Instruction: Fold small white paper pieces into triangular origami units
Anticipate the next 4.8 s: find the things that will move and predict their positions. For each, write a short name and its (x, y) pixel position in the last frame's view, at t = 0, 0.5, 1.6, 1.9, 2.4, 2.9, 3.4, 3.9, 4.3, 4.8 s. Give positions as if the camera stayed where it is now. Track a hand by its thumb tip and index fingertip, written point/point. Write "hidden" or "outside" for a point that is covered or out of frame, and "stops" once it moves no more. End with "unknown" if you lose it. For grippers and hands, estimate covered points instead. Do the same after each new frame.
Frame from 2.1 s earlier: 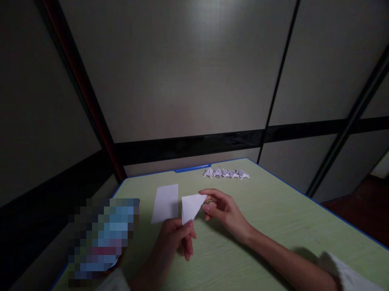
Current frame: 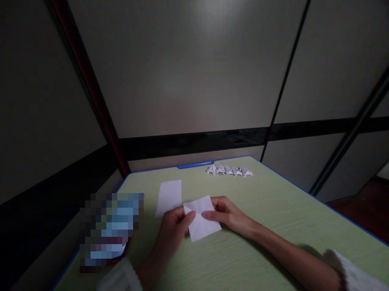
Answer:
creased white origami paper: (202, 218) (203, 215) (204, 232) (203, 231) (196, 204) (195, 212) (210, 241) (204, 231) (201, 225) (199, 229)
left hand: (195, 211)/(188, 226) (192, 216)/(185, 215) (206, 222)/(206, 234) (201, 224)/(206, 229) (180, 204)/(178, 217) (176, 199)/(176, 209) (193, 210)/(192, 215) (198, 219)/(198, 220) (198, 219)/(198, 217) (196, 220)/(200, 214)
right hand: (204, 216)/(206, 219) (203, 210)/(201, 218) (207, 238)/(212, 234) (207, 236)/(204, 239) (208, 202)/(210, 209) (210, 213)/(215, 218) (202, 223)/(204, 226) (202, 210)/(209, 211) (205, 205)/(211, 208) (205, 212)/(211, 215)

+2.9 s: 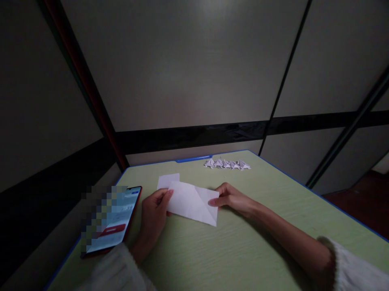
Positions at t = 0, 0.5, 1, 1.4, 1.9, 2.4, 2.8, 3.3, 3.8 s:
creased white origami paper: (193, 202) (208, 229) (201, 220) (199, 214) (197, 219) (197, 218) (196, 219) (196, 217) (200, 220)
left hand: (174, 190)/(175, 200) (191, 200)/(190, 205) (196, 209)/(196, 210) (195, 209)/(196, 207) (194, 210)/(198, 205) (191, 206)/(196, 201) (193, 207)/(197, 204) (191, 207)/(194, 201) (192, 210)/(198, 207)
right hand: (208, 203)/(213, 208) (199, 213)/(202, 215) (200, 200)/(207, 202) (203, 196)/(209, 198) (203, 202)/(208, 206) (206, 199)/(207, 203) (205, 200)/(209, 205) (206, 202)/(206, 204) (204, 206)/(201, 203)

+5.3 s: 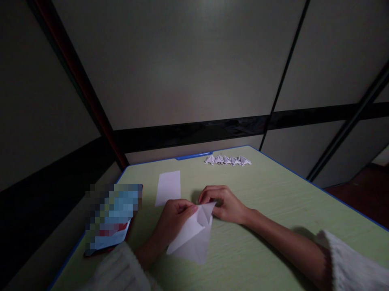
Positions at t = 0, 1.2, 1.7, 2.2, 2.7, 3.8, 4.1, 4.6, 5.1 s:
creased white origami paper: (194, 231) (195, 221) (195, 217) (195, 213) (197, 208) (199, 212) (199, 213) (192, 209) (192, 215)
left hand: (197, 206)/(197, 216) (195, 200)/(200, 207) (196, 203)/(197, 206) (186, 201)/(187, 195) (165, 193)/(155, 185) (196, 205)/(195, 197) (200, 210)/(197, 202) (193, 200)/(191, 200) (196, 205)/(192, 201)
right hand: (205, 207)/(202, 211) (198, 201)/(198, 202) (204, 187)/(201, 191) (198, 202)/(198, 195) (201, 200)/(203, 194) (200, 201)/(201, 192) (199, 200)/(201, 194) (200, 200)/(199, 190) (199, 198)/(201, 201)

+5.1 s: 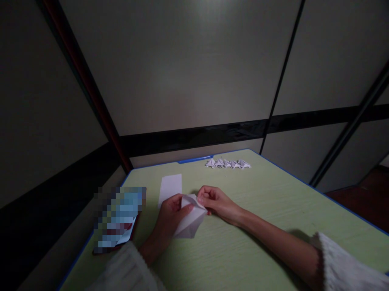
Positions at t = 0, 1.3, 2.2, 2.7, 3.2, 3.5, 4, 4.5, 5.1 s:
creased white origami paper: (191, 216) (187, 216) (195, 230) (194, 228) (194, 226) (195, 227) (195, 225) (200, 231) (196, 221)
left hand: (195, 206)/(192, 203) (187, 199)/(184, 198) (197, 212)/(194, 209) (194, 211)/(195, 200) (192, 207)/(198, 203) (191, 209)/(194, 196) (195, 206)/(195, 213) (198, 208)/(195, 220) (191, 203)/(191, 212)
right hand: (197, 200)/(200, 202) (195, 200)/(199, 211) (198, 198)/(204, 212) (196, 200)/(202, 210) (198, 198)/(199, 207) (195, 209)/(199, 208) (196, 210)/(200, 209) (195, 204)/(205, 212) (197, 205)/(199, 198)

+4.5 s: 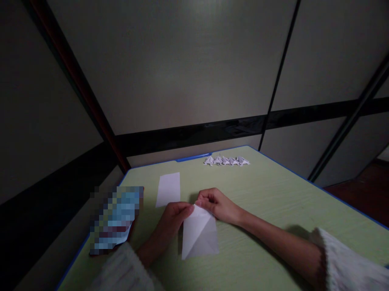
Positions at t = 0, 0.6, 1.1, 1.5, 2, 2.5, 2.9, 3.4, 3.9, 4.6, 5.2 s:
creased white origami paper: (199, 230) (194, 220) (208, 220) (199, 210) (194, 197) (197, 201) (197, 203) (195, 208) (196, 211) (196, 211) (195, 207)
left hand: (196, 207)/(194, 219) (189, 202)/(189, 211) (199, 217)/(192, 215) (192, 204)/(187, 212) (196, 205)/(195, 203) (187, 200)/(187, 197) (186, 200)/(191, 198) (191, 203)/(190, 206) (192, 202)/(186, 215) (193, 210)/(190, 216) (196, 204)/(195, 212)
right hand: (193, 203)/(203, 210) (195, 204)/(197, 196) (198, 203)/(200, 190) (201, 189)/(200, 191) (196, 197)/(200, 191) (192, 207)/(194, 200) (193, 208)/(195, 201) (197, 214)/(196, 203) (196, 216)/(196, 206) (190, 208)/(196, 206) (192, 201)/(198, 205)

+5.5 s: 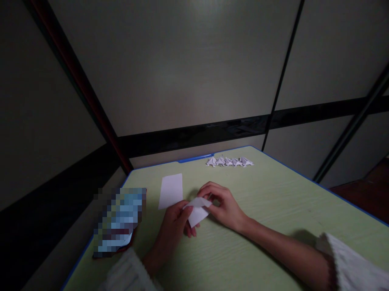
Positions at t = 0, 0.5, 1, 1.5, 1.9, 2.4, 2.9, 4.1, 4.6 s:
creased white origami paper: (198, 210) (195, 209) (190, 208) (188, 203) (189, 202) (191, 205) (190, 206) (196, 214) (195, 214)
left hand: (196, 205)/(196, 215) (195, 205)/(198, 214) (191, 201)/(193, 209) (186, 195)/(191, 203) (185, 196)/(192, 202) (187, 197)/(192, 206) (189, 198)/(192, 208) (197, 209)/(199, 199) (193, 212)/(196, 203)
right hand: (202, 205)/(198, 201) (200, 205)/(195, 198) (196, 201)/(199, 215) (191, 206)/(198, 208) (195, 199)/(200, 211) (199, 197)/(199, 200) (196, 205)/(199, 209) (200, 206)/(203, 209) (198, 205)/(199, 209)

